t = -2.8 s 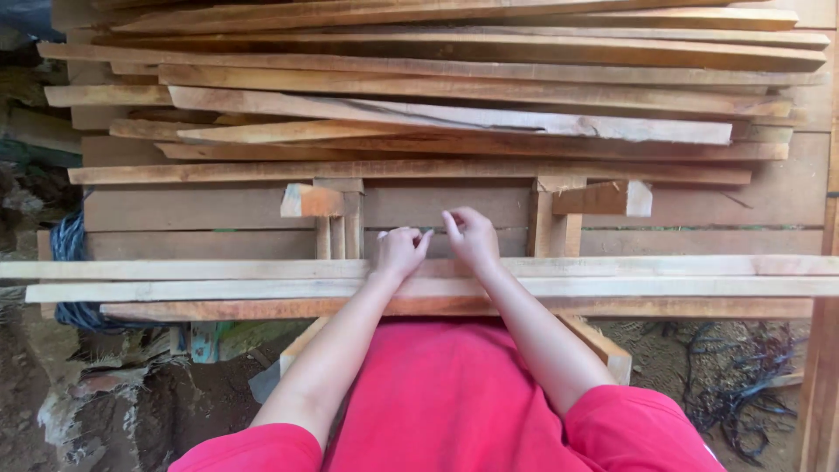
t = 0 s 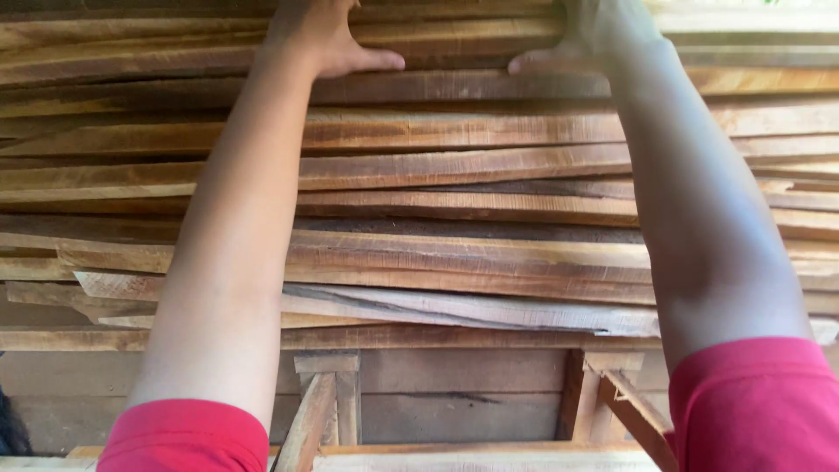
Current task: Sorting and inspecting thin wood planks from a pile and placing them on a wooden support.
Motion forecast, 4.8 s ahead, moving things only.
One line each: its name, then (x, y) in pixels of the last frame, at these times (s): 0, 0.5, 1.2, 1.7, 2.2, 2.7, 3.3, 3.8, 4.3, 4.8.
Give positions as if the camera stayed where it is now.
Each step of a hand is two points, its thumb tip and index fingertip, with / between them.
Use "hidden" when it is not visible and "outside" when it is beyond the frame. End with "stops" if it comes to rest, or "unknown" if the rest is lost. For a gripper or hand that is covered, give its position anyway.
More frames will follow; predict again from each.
brown tapered wood plank: (459, 33) (468, 160) outside outside (457, 438) (464, 408) (464, 447) (464, 471) outside outside
left hand: (404, 76)/(359, 9) (408, 205)/(364, 134) outside outside (431, 455)/(432, 421) (423, 423)/(428, 392) (429, 433)/(423, 415) outside/(421, 448) outside/(436, 467) outside
right hand: (524, 81)/(555, 4) (552, 216)/(599, 136) outside outside (527, 463)/(528, 435) (500, 437)/(503, 403) (473, 467)/(480, 442) outside/(484, 463) outside outside

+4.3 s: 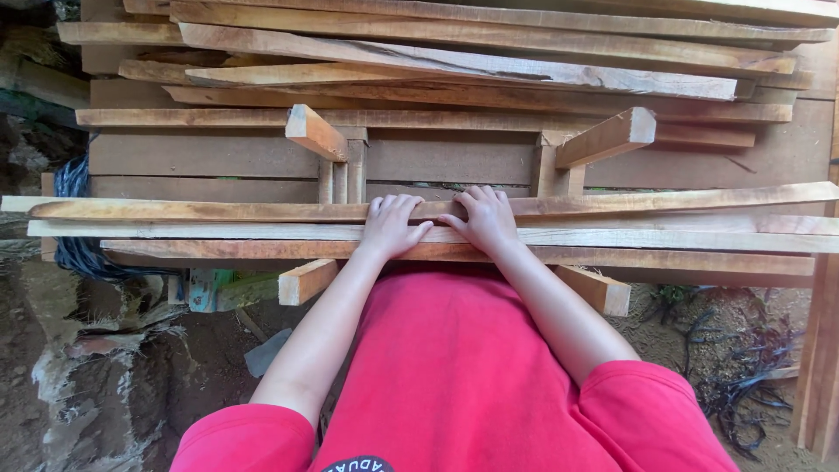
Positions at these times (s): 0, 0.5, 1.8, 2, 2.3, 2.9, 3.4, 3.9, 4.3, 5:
brown tapered wood plank: (440, 208) (440, 216) (439, 216) (437, 214) (436, 218) (427, 212) stops
left hand: (427, 225)/(422, 202) (433, 244)/(420, 206) (432, 225)/(420, 207) (432, 229)/(417, 208) (438, 234)/(417, 204) (441, 238)/(418, 200) (437, 235)/(419, 197) (419, 265)/(428, 207) (419, 263)/(433, 209) (439, 267)/(430, 203)
right hand: (444, 220)/(455, 202) (448, 224)/(453, 205) (453, 218)/(454, 205) (452, 222)/(454, 207) (451, 221)/(452, 206) (434, 231)/(458, 220) (425, 239)/(441, 218) (424, 235)/(435, 212) (430, 254)/(438, 210) (425, 239)/(441, 217)

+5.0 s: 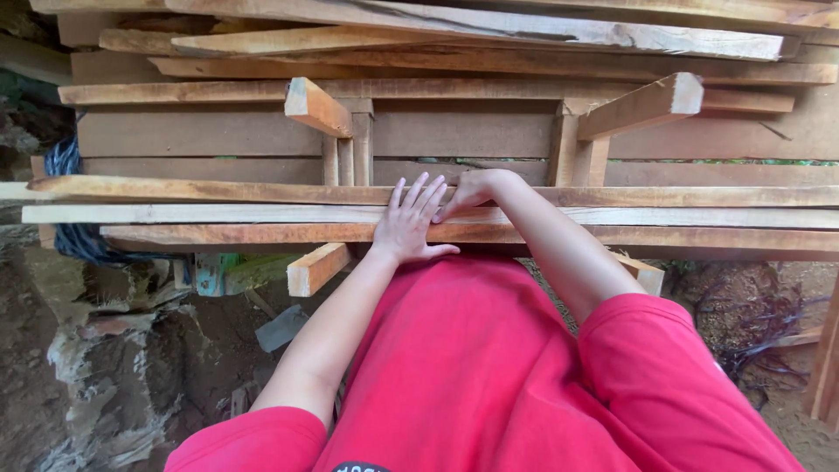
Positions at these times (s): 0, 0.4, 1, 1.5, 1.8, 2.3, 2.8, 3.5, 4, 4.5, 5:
brown tapered wood plank: (440, 195) (441, 194) (443, 194) (439, 195) (437, 194) (440, 197) (448, 195) (451, 192) (456, 139) stops
pale cream wood plank: (440, 215) (440, 215) (440, 215) (440, 215) (440, 215) (440, 215) (440, 215) (453, 209) (458, 159) stops
orange-brown wood plank: (451, 233) (451, 233) (451, 233) (451, 233) (451, 233) (451, 233) (460, 232) (463, 228) (467, 179) stops
left hand: (454, 250)/(445, 183) (452, 247)/(446, 185) (439, 227)/(434, 215) (436, 223)/(427, 241) (437, 220)/(428, 235) (435, 223)/(429, 236) (420, 227)/(412, 237) (397, 201)/(379, 225) (395, 156)/(372, 183) (459, 196)/(442, 132) (426, 194)/(433, 128)
right hand: (439, 222)/(454, 197) (435, 223)/(455, 196) (436, 219)/(452, 194) (434, 223)/(452, 194) (431, 225)/(455, 195) (436, 219)/(450, 183) (509, 228)/(500, 227) (549, 198)/(520, 225) (544, 149)/(526, 182) (476, 202)/(499, 135) (486, 197)/(495, 124)

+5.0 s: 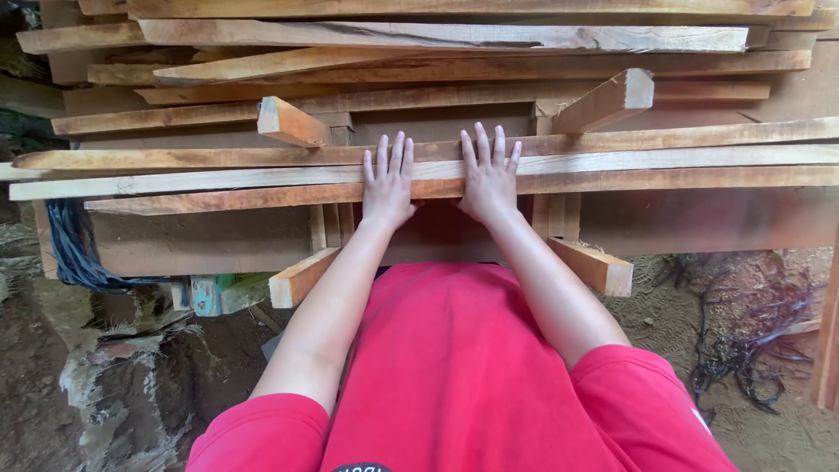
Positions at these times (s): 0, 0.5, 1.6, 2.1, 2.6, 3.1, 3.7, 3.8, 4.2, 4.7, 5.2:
left hand: (407, 205)/(407, 142) (411, 205)/(408, 141) (480, 195)/(466, 151) (576, 189)/(570, 154) (577, 189)/(570, 152) (570, 189)/(564, 151) (571, 187)/(561, 151) (568, 185)/(556, 152) (637, 157)/(596, 146) (720, 157)/(702, 123) (724, 157)/(702, 123)
right hand: (465, 205)/(467, 134) (464, 206)/(468, 133) (511, 188)/(526, 142) (674, 195)/(695, 145) (669, 206)/(692, 147) (668, 208)/(692, 147) (667, 206)/(692, 147) (668, 206)/(694, 147) (776, 200)/(783, 176) (837, 182)/(809, 192) outside/(811, 165)

